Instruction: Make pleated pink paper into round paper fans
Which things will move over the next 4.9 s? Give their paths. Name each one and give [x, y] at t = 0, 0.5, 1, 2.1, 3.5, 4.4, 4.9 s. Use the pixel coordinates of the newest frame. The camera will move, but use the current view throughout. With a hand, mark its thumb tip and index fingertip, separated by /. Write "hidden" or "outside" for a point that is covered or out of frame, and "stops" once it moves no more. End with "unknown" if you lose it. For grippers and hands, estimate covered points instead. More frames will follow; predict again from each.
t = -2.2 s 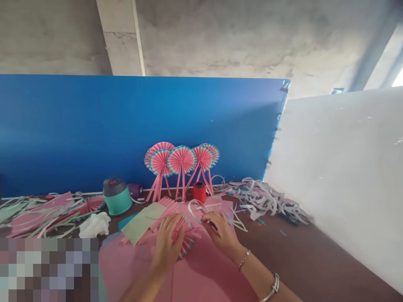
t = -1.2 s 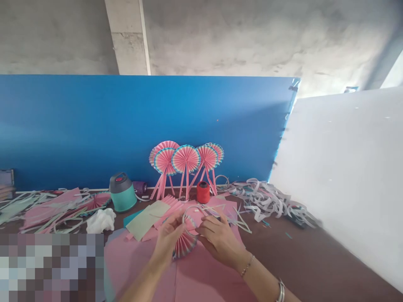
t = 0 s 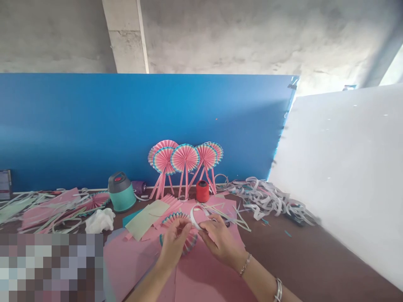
pleated pink paper fan with blue edge: [179, 234] [178, 233] [178, 233] [178, 233] [181, 234] [188, 233] [193, 255]
white tape roll: [200, 216] [210, 208] [205, 215] [207, 213] [223, 213] [233, 211] [233, 211]
dark-handled scissors: [219, 220] [218, 217] [216, 220] [215, 222] [214, 216] [205, 219] [210, 223]
left hand: [192, 223]/[191, 226] [205, 254]/[203, 251] [196, 236]/[202, 224] [185, 222]/[185, 225] [181, 219]/[179, 208] [186, 236]/[184, 213] [193, 255]/[192, 239]
right hand: [202, 230]/[200, 235] [209, 219]/[208, 226] [203, 225]/[204, 234] [209, 221]/[204, 226] [211, 216]/[210, 221] [202, 224]/[197, 216] [205, 222]/[201, 214]

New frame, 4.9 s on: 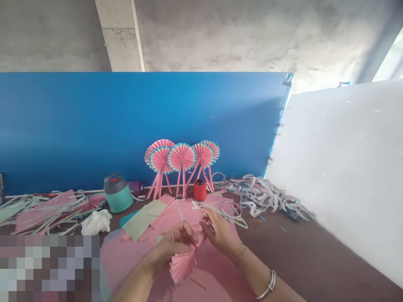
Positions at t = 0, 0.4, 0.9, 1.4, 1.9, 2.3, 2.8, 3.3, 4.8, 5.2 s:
pleated pink paper fan with blue edge: [189, 254] [183, 247] [186, 251] [187, 247] [190, 248] [190, 251] [191, 251] [191, 250] [192, 247] [187, 236]
dark-handled scissors: [207, 221] [213, 219] stops
left hand: [189, 254]/[189, 238] [191, 237]/[188, 235] [188, 256]/[195, 237] [188, 249]/[194, 234] [190, 251]/[199, 239] [194, 251]/[199, 238] [200, 247]/[200, 241] [196, 247]/[198, 237] [195, 244]/[195, 237] [191, 225]/[186, 222]
right hand: [202, 221]/[198, 212] [210, 215]/[210, 219] [206, 242]/[204, 243] [213, 244]/[210, 245] [212, 245]/[210, 245] [214, 246]/[210, 246] [212, 247]/[210, 247] [210, 242]/[206, 244] [211, 228]/[212, 224] [194, 234]/[202, 241]

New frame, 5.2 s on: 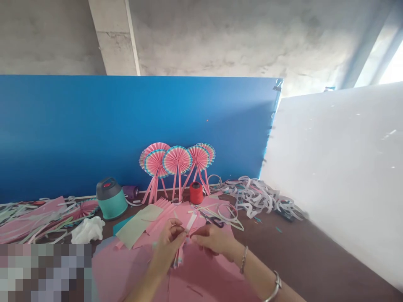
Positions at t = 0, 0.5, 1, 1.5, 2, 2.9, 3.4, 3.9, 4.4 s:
pleated pink paper fan with blue edge: [183, 241] [187, 246] [189, 246] [189, 243] [189, 242] [191, 243] [189, 242] stops
left hand: [187, 230]/[182, 226] [193, 236]/[186, 232] [194, 236]/[187, 234] [191, 236]/[185, 235] [192, 236]/[187, 231] [197, 240]/[195, 245] [194, 236]/[192, 244] [190, 237]/[191, 244] [188, 239]/[190, 245]
right hand: [191, 238]/[198, 246] [194, 226]/[203, 229] [199, 218]/[208, 226] [207, 212]/[212, 221] [202, 215]/[200, 210] [199, 223]/[203, 208] [198, 230]/[193, 233] [195, 234]/[193, 239] [194, 235]/[193, 242]

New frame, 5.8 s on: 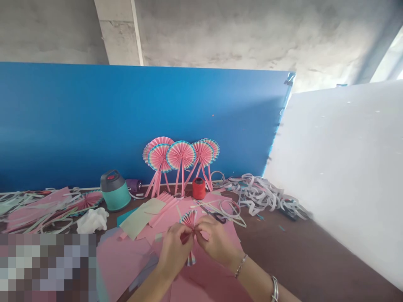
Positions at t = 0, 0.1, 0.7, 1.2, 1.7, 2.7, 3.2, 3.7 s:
left hand: [189, 234]/[192, 240] [190, 234]/[193, 240] [190, 235]/[193, 240] [191, 232]/[193, 238] [192, 227]/[191, 234] [190, 223]/[190, 229] [194, 226]/[193, 234] [194, 228]/[192, 232]
right hand: [198, 232]/[194, 237] [199, 233]/[195, 238] [200, 233]/[199, 240] [201, 230]/[199, 234] [209, 216]/[207, 215] [198, 223]/[200, 233] [195, 226]/[195, 225] [195, 228]/[197, 229]

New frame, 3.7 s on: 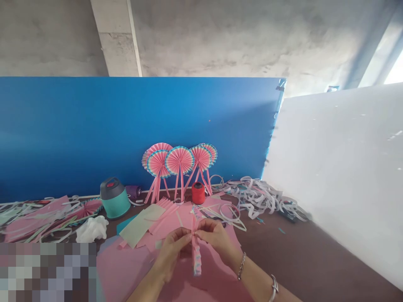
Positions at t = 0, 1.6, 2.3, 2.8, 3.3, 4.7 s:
pleated pink paper fan with blue edge: [195, 240] [197, 232] [198, 233] [198, 234] [196, 232] [194, 233]

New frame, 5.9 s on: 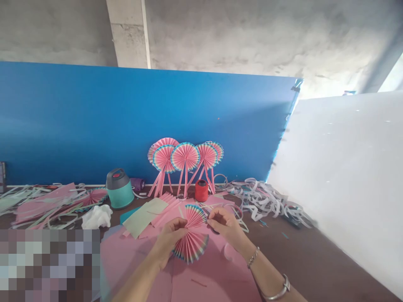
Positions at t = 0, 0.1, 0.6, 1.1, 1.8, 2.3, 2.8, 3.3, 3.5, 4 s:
pleated pink paper fan with blue edge: [191, 232] [190, 231] [187, 226] [186, 226] [186, 226] [185, 224] [185, 222] [186, 222] stops
left hand: [190, 228]/[189, 225] [190, 226]/[188, 224] [187, 221]/[188, 220] [187, 221]/[187, 221] [188, 222]/[187, 221] [185, 220]/[185, 216] [184, 217]/[185, 215] [185, 218]/[185, 216] [185, 218]/[185, 215] [188, 221]/[187, 217]
right hand: [207, 222]/[211, 222] [207, 223]/[209, 223] [207, 227]/[206, 228] [207, 235]/[202, 228] [207, 230]/[204, 234] [206, 232]/[202, 237] [204, 234]/[200, 238] [207, 230]/[203, 234] [210, 227]/[206, 232] [205, 225]/[202, 228]

